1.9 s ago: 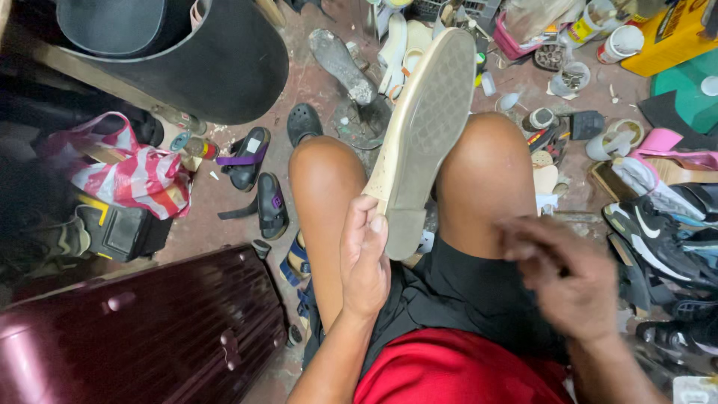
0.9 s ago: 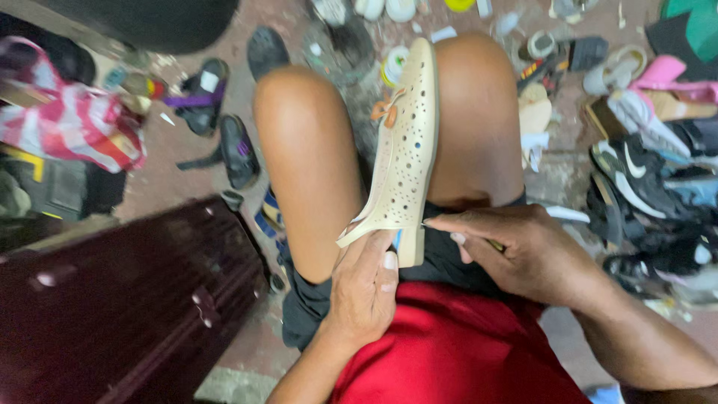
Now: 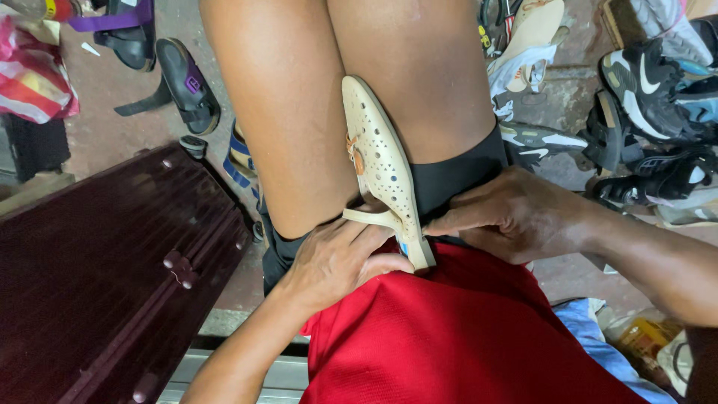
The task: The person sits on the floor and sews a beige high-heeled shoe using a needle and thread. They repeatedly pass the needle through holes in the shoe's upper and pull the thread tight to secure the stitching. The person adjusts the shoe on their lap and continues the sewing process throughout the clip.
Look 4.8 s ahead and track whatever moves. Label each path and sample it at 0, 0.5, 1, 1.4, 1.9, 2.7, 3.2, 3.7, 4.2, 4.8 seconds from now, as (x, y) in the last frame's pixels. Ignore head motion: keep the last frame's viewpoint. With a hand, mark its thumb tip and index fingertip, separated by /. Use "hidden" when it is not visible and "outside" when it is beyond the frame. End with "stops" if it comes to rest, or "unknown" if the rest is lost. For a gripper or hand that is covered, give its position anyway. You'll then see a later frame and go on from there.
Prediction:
beige perforated slingback shoe: (385, 174) (390, 175) (391, 173) (391, 173) (391, 172) (393, 166) (391, 166) (391, 168) (398, 163) (413, 178)
left hand: (406, 268)/(397, 229) (407, 273)/(398, 234) (404, 273)/(386, 244) (404, 270)/(383, 242) (402, 269)/(385, 242) (401, 264)/(384, 238) (399, 269)/(380, 239) (398, 270)/(379, 238) (412, 283)/(388, 243) (380, 212)/(385, 198)
right hand: (465, 234)/(427, 229) (458, 240)/(426, 233) (451, 242)/(428, 238) (454, 243)/(427, 240) (446, 246)/(424, 236) (437, 246)/(439, 240) (436, 241)/(425, 237) (423, 243)/(424, 237) (446, 236)/(439, 231) (477, 208)/(467, 210)

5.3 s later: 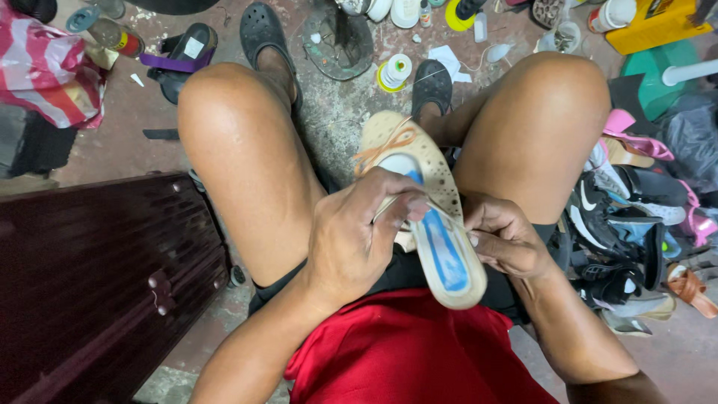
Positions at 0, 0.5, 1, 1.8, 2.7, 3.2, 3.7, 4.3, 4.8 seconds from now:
beige perforated slingback shoe: (426, 208) (436, 174) (643, 60) (671, 71) (651, 24) (539, 8) (495, 7) (459, 53) (435, 99)
brass-handled sewing awl: hidden hidden (625, 125) (680, 193) (628, 110) (532, 113) (504, 114) (495, 106) (493, 174)
white sewing thread: (424, 79) (424, 79) (424, 79) hidden hidden (453, 85) (408, 75) (376, 115) (348, 150)
left hand: (400, 200)/(410, 189) (406, 204)/(374, 148) (305, 91)/(309, 97) (469, 51)/(468, 29) (463, 36)/(463, 37) (444, 80)/(446, 81) (332, 70)/(336, 65) (429, 136)/(438, 104) (298, 147)/(302, 156)
right hand: (472, 237)/(463, 236) (479, 215)/(464, 196) (666, 100)/(651, 81) (694, 183)/(670, 184) (652, 111)/(636, 73) (547, 78)/(544, 48) (504, 81)/(507, 50) (478, 114)/(476, 78) (474, 145)/(460, 127)

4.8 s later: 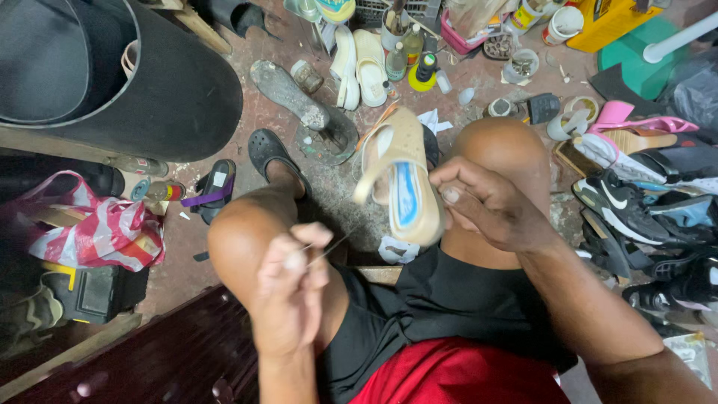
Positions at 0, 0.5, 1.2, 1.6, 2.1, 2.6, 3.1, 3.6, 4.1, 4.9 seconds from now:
beige perforated slingback shoe: (402, 174) (413, 253) (418, 269) (400, 278) (410, 298) (412, 304) stops
brass-handled sewing awl: (471, 224) (492, 279) (495, 290) (457, 323) (485, 326) (471, 341) (468, 342) (456, 346) (458, 348) (464, 351)
white sewing thread: (337, 242) (337, 270) (338, 303) (351, 308) (363, 328) hidden hidden hidden hidden hidden
left hand: (292, 257)/(298, 263) (393, 281)/(406, 265) (304, 316)/(293, 289) (330, 316)/(321, 312) (324, 354)/(334, 355) (398, 351)/(409, 337) (403, 366)/(416, 348) (406, 372)/(408, 353) (411, 366)/(418, 352) (406, 377)/(421, 366)
right hand: (448, 201)/(432, 189) (472, 296)/(457, 285) (478, 306)/(465, 301) (465, 334)/(441, 319) (466, 339)/(451, 332) (477, 352)/(455, 342) (473, 353)/(453, 344) (476, 363)/(463, 350) (475, 364)/(471, 343) (482, 364)/(462, 342)

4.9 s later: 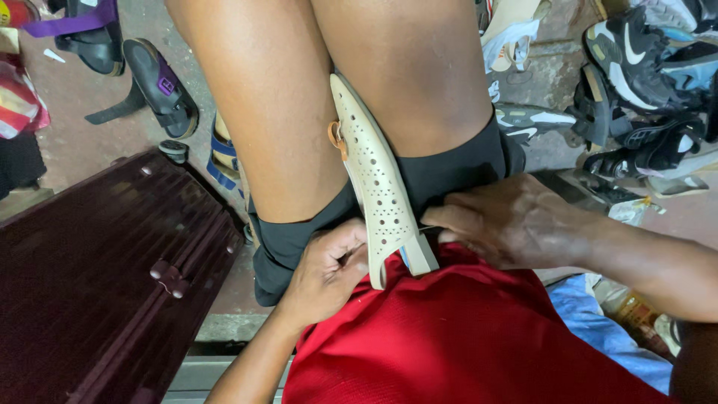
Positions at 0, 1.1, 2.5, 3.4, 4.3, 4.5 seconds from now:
beige perforated slingback shoe: (378, 182) (376, 183) (381, 182) (367, 181) (363, 184) (362, 185)
brass-handled sewing awl: (435, 229) (428, 245) (452, 245) (498, 246) hidden hidden
white sewing thread: hidden hidden hidden (453, 246) (487, 177) (521, 148)
left hand: (369, 255)/(386, 244) (420, 251)/(401, 243) (425, 252)/(403, 237) (414, 243)/(384, 217) (408, 247)/(383, 228) (406, 246)/(380, 225)
right hand: (453, 241)/(435, 220) (478, 247)/(440, 237) (504, 258)/(447, 239) (561, 273)/(506, 237) (630, 105)/(607, 91) (626, 107)/(604, 88)

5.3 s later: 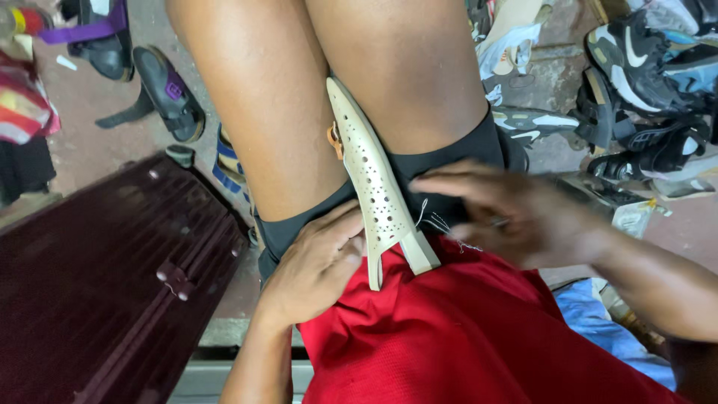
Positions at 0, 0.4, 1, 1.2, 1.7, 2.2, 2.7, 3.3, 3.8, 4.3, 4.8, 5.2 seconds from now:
beige perforated slingback shoe: (376, 182) (375, 182) (374, 181) (377, 177) (381, 176) (381, 180) (426, 167) (416, 175) (408, 161) (408, 157) (398, 159) (395, 170)
brass-handled sewing awl: hidden (512, 206) (508, 205) (476, 229) (527, 199) (508, 189) (532, 148) (515, 157) (518, 163) (656, 95) (648, 99) (671, 86)
white sewing thread: (438, 224) (446, 231) (448, 236) (344, 205) (451, 218) (432, 187) (440, 202) (440, 205) (482, 177) (515, 155) (510, 141) (513, 145)
left hand: (360, 251)/(385, 217) (396, 262)/(381, 237) (411, 263)/(334, 269) (405, 260)/(329, 278) (388, 264)/(333, 274) (359, 247)/(357, 222) (408, 188)/(448, 166) (418, 203)/(440, 179) (433, 243)/(438, 178) (426, 234)/(436, 175) (420, 229)/(425, 186) (406, 215)/(412, 193)
right hand: (465, 235)/(429, 188) (467, 217)/(462, 213) (458, 215)/(453, 210) (446, 243)/(434, 218) (489, 213)/(493, 223) (484, 191)/(472, 202) (508, 141)/(500, 136) (490, 151)/(481, 155) (485, 159)/(483, 164) (653, 76)/(638, 104) (677, 60)/(660, 82) (650, 64)/(642, 81)

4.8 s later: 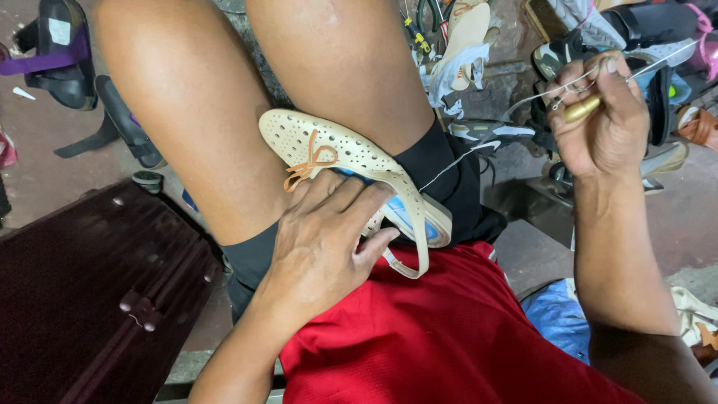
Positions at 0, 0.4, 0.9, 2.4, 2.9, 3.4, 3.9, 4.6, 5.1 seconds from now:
beige perforated slingback shoe: (361, 168) (359, 179) (358, 176) (357, 186) (350, 186) (313, 200) (333, 200) (341, 197) (347, 207)
brass-handled sewing awl: (588, 105) (607, 94) (640, 127) (643, 95) (636, 96) (489, 206) (383, 270) (396, 247) (407, 238)
white sewing thread: (471, 149) (478, 152) (481, 163) (492, 146) (476, 151) (444, 198) stops
left hand: (388, 236)/(389, 193) (373, 223)/(377, 201) (368, 225)/(375, 203) (312, 224)/(325, 210) (379, 224)/(371, 218) (296, 272)/(322, 242) (309, 277)/(338, 239) (331, 264)/(352, 239) (372, 284)/(369, 237)
right hand: (607, 70)/(596, 90) (587, 75)/(582, 91) (626, 95)/(609, 70) (630, 84)/(625, 91) (614, 86)/(626, 79) (478, 208)/(465, 188) (431, 274)/(387, 258) (449, 258)/(392, 235) (439, 238)/(397, 230)

